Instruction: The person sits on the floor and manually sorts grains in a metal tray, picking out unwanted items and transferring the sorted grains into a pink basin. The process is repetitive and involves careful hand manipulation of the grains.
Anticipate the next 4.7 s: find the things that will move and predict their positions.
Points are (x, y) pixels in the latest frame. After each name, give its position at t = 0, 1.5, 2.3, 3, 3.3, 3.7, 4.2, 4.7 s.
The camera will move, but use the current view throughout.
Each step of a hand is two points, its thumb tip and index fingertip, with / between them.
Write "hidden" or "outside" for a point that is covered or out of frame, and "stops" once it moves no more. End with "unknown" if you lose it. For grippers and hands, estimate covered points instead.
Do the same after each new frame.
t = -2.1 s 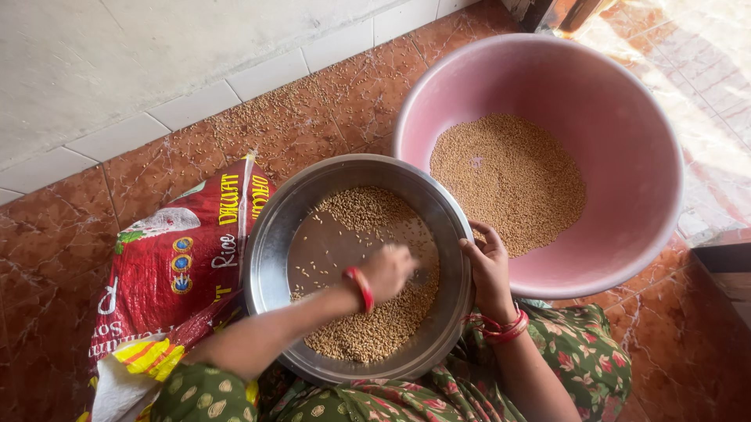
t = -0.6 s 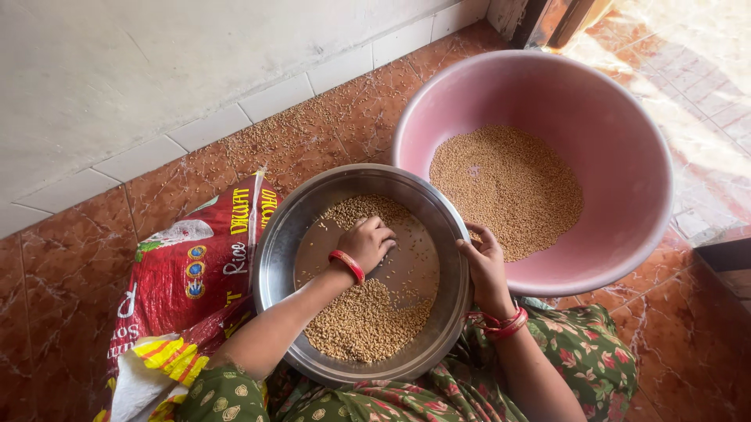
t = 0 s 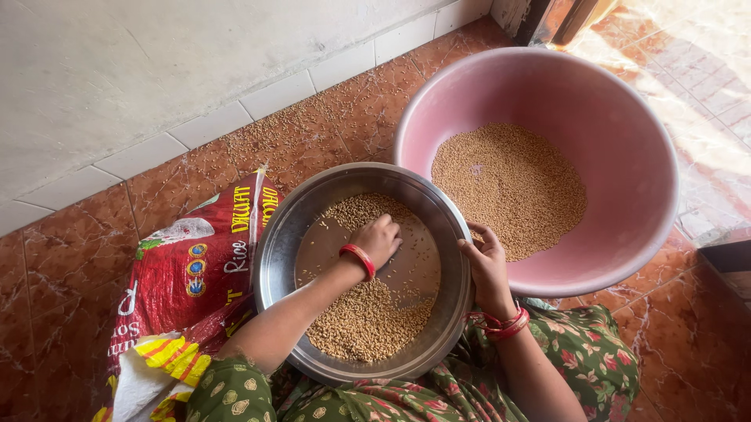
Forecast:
left hand: (401, 240)/(393, 237) (397, 237)/(396, 239) (366, 226)/(366, 215) (412, 272)/(404, 267) (367, 200)/(365, 189) (356, 240)/(355, 227) (378, 234)/(372, 236) (424, 282)/(431, 267)

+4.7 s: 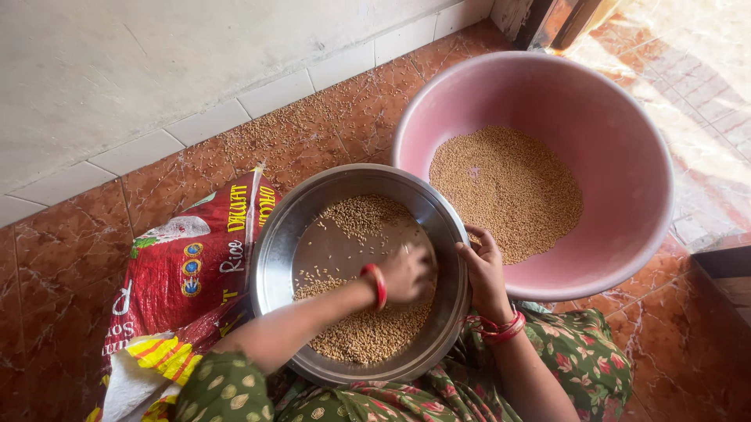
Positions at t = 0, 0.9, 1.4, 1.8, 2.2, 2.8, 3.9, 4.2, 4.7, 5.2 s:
batch of wheat grains: (366, 324) (346, 315) (356, 318) (358, 317) (357, 318) (359, 318) (360, 319) (359, 320) (347, 319) (355, 319)
left hand: (423, 283)/(430, 269) (322, 242)/(321, 237) (357, 252)/(363, 250) (366, 238)/(365, 237) (368, 240)/(367, 239) (368, 240)/(366, 238) (349, 258)/(350, 256) (371, 261)/(368, 259) (306, 187)/(295, 163) (311, 231)/(320, 218)

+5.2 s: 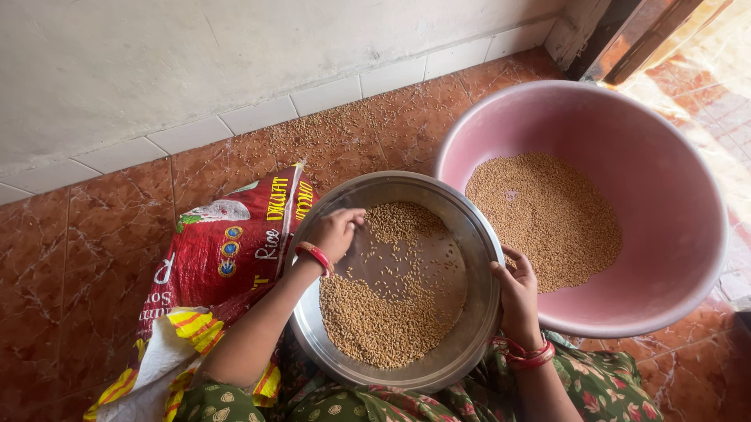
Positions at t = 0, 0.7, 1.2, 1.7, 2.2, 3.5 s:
left hand: (351, 228)/(361, 216) (380, 260)/(385, 253) (404, 294)/(409, 286) (397, 264)/(399, 258) (407, 260)/(411, 260) (403, 262)/(401, 264)

